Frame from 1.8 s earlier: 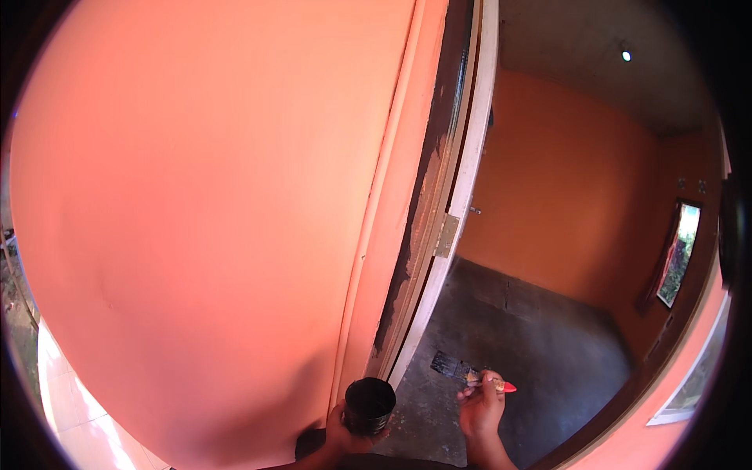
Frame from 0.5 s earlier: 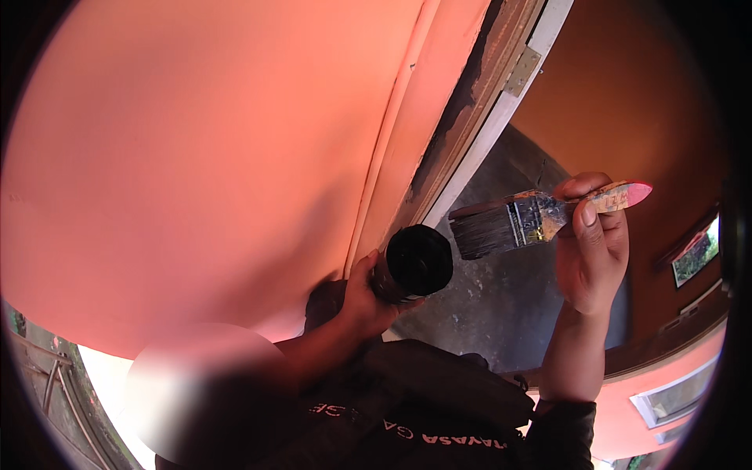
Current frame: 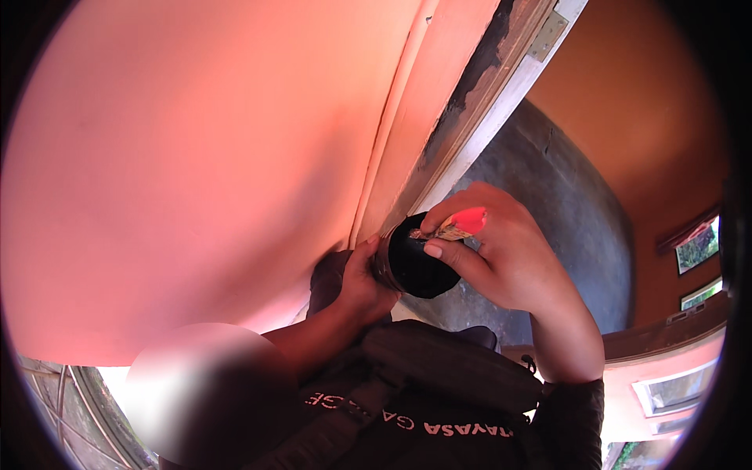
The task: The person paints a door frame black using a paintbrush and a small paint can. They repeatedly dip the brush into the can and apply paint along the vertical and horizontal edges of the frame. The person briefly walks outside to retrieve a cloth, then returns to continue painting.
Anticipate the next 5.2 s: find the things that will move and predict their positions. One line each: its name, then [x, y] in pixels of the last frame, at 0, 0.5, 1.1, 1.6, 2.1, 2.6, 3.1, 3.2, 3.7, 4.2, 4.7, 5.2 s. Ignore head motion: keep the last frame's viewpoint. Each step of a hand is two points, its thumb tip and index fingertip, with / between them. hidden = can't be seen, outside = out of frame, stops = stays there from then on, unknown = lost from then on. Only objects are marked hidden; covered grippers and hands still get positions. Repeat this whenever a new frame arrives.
small black paint can: [414, 258] [412, 251] [416, 236] [412, 223] [426, 207] [426, 178] [412, 186] [411, 187] [405, 189] [404, 189] [411, 195] [414, 199]
paintbrush with red-tipped handle: [441, 230] [459, 210] [483, 202] [489, 202] [516, 188] [646, 34] [618, 14] [599, 48] hidden [584, 87] hidden outside
left hand: [368, 234]/[408, 226] [365, 232]/[405, 222] [374, 225]/[405, 221] [377, 212]/[414, 212] [389, 195]/[431, 197] [385, 168]/[431, 170] [373, 177]/[417, 178] [374, 179]/[416, 180] [369, 180]/[414, 183] [368, 179]/[412, 181] [372, 185]/[411, 185] [377, 188]/[413, 190]
right hand: [436, 247]/[439, 232] [455, 217]/[457, 201] [511, 185]/[495, 185] [514, 198]/[509, 192] [538, 186]/[535, 183] [662, 52]/[657, 52] [613, 13]/[625, 20] [603, 46]/[615, 52] unknown

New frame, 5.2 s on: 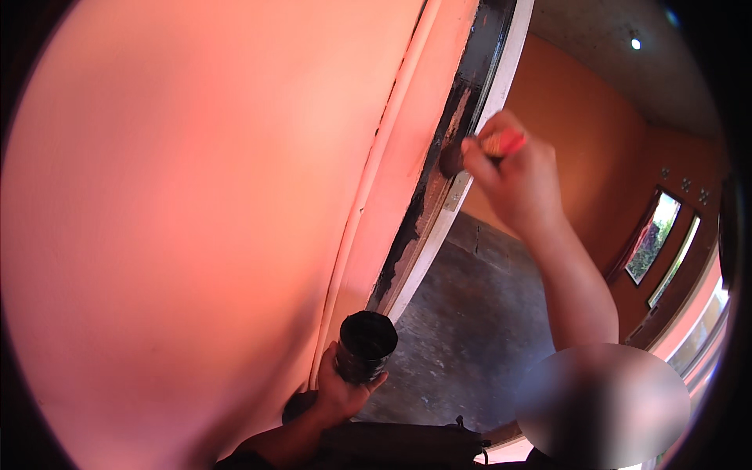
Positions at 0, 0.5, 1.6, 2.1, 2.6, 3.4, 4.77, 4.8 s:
paintbrush with red-tipped handle: [479, 150] [468, 179] [464, 166] [450, 185] [508, 42] [508, 61] outside [533, 9]
right hand: [469, 144]/[489, 148] [456, 164]/[478, 162] [452, 164]/[468, 165] [444, 191]/[458, 187] [503, 30]/[517, 36] [497, 55]/[513, 60] outside [527, 3]/[543, 13]

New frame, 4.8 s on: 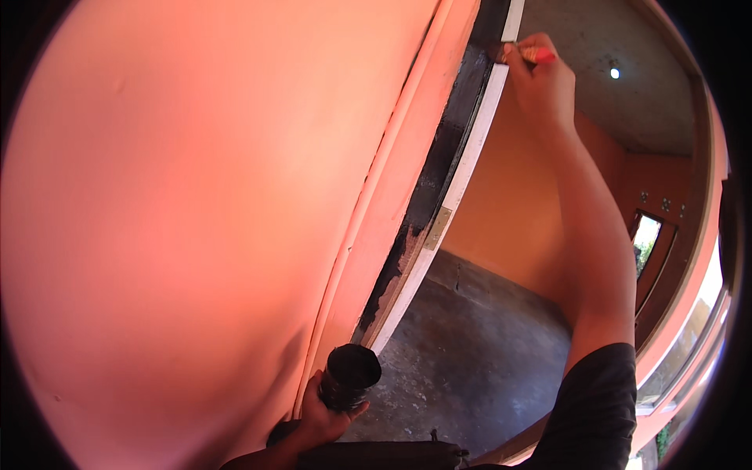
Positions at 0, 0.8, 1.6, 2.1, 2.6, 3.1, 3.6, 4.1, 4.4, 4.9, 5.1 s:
small black paint can: [349, 376] [343, 376] [338, 373] [340, 372] [351, 387] [356, 393] [356, 389] [355, 378] stops
paintbrush with red-tipped handle: [513, 53] [457, 215] [393, 335] [403, 326] [412, 344] [370, 368] [384, 355] [396, 346] [395, 348] [389, 358] [391, 358]
right hand: [508, 47]/[523, 56] [451, 213]/[464, 213] [385, 339]/[396, 339] [418, 320]/[417, 321] [421, 332]/[421, 329] [367, 377]/[369, 368] [377, 360]/[381, 355] [409, 330]/[404, 333] [409, 336]/[405, 339] [404, 349]/[396, 349] [407, 350]/[399, 349]

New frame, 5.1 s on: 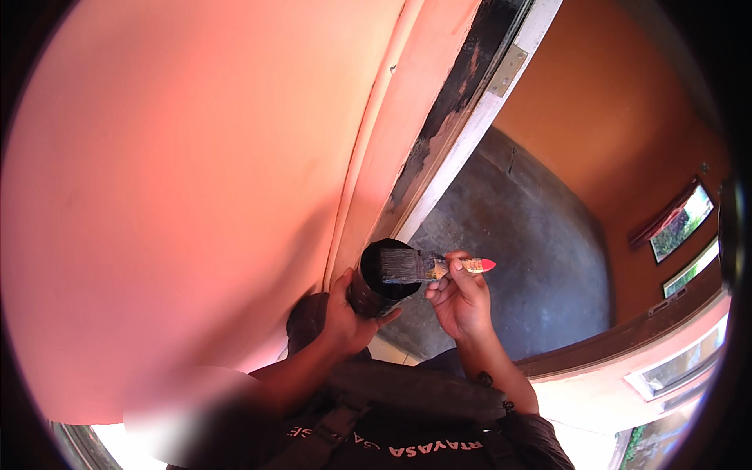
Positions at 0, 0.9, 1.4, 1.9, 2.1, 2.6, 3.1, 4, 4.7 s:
small black paint can: [383, 278] [355, 256] [356, 264] [346, 265] [348, 266] [346, 266] [352, 266] [359, 267] [352, 271]
paintbrush with red-tipped handle: [436, 267] [451, 212] [476, 188] [420, 244] [422, 258] [488, 164] [488, 170] [500, 148] [485, 186]
left hand: [349, 270]/[377, 265] [321, 253]/[352, 249] [320, 259]/[353, 255] [310, 261]/[346, 258] [311, 261]/[347, 258] [310, 261]/[345, 256] [317, 263]/[354, 258] stops
right hand: [461, 258]/[450, 254] [442, 219]/[459, 223] [463, 180]/[480, 183] [418, 251]/[426, 253] [418, 258]/[426, 260] [474, 171]/[494, 177] [477, 162]/[493, 164] [491, 144]/[505, 148] [478, 179]/[494, 184]

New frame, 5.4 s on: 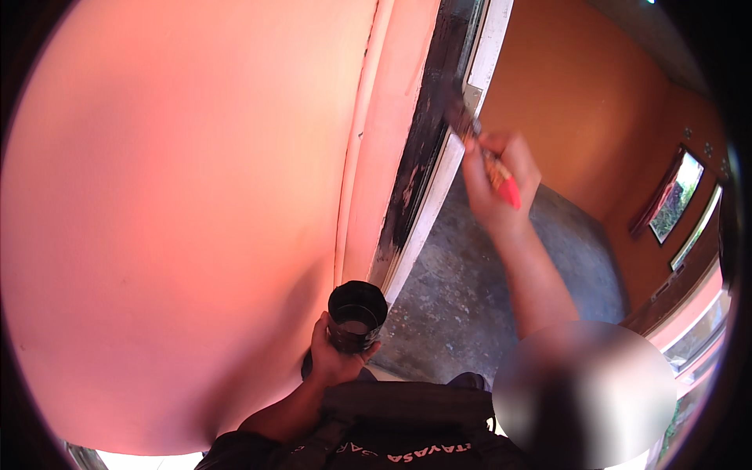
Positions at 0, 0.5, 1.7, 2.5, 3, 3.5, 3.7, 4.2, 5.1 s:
paintbrush with red-tipped handle: [479, 146] [485, 161] [408, 220] [408, 253] [423, 218] [458, 140] [418, 227] [454, 167] [407, 265]
right hand: [470, 144]/[481, 148] [472, 158]/[484, 149] [409, 222]/[412, 218] [405, 253]/[409, 244] [426, 230]/[421, 225] [436, 147]/[443, 141] [418, 242]/[416, 237] [426, 179]/[438, 175] [407, 278]/[410, 275]

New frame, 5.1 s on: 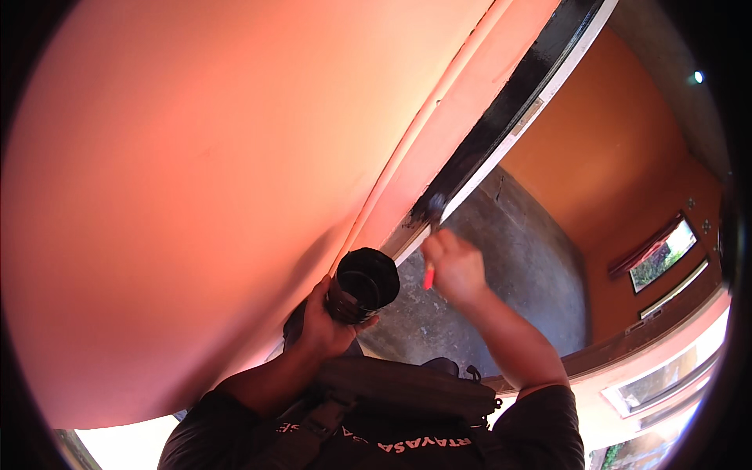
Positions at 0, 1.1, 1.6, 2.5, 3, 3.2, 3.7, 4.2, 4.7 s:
paintbrush with red-tipped handle: [432, 239] [483, 181] [411, 253] [457, 203] [418, 249] [452, 223] [428, 254] [440, 291] [450, 323]
right hand: [429, 251]/[433, 249] [469, 176]/[477, 172] [412, 260]/[417, 252] [448, 206]/[453, 202] [420, 256]/[423, 249] [443, 225]/[452, 218] [429, 261]/[433, 259] [432, 292]/[440, 290] [446, 321]/[450, 320]

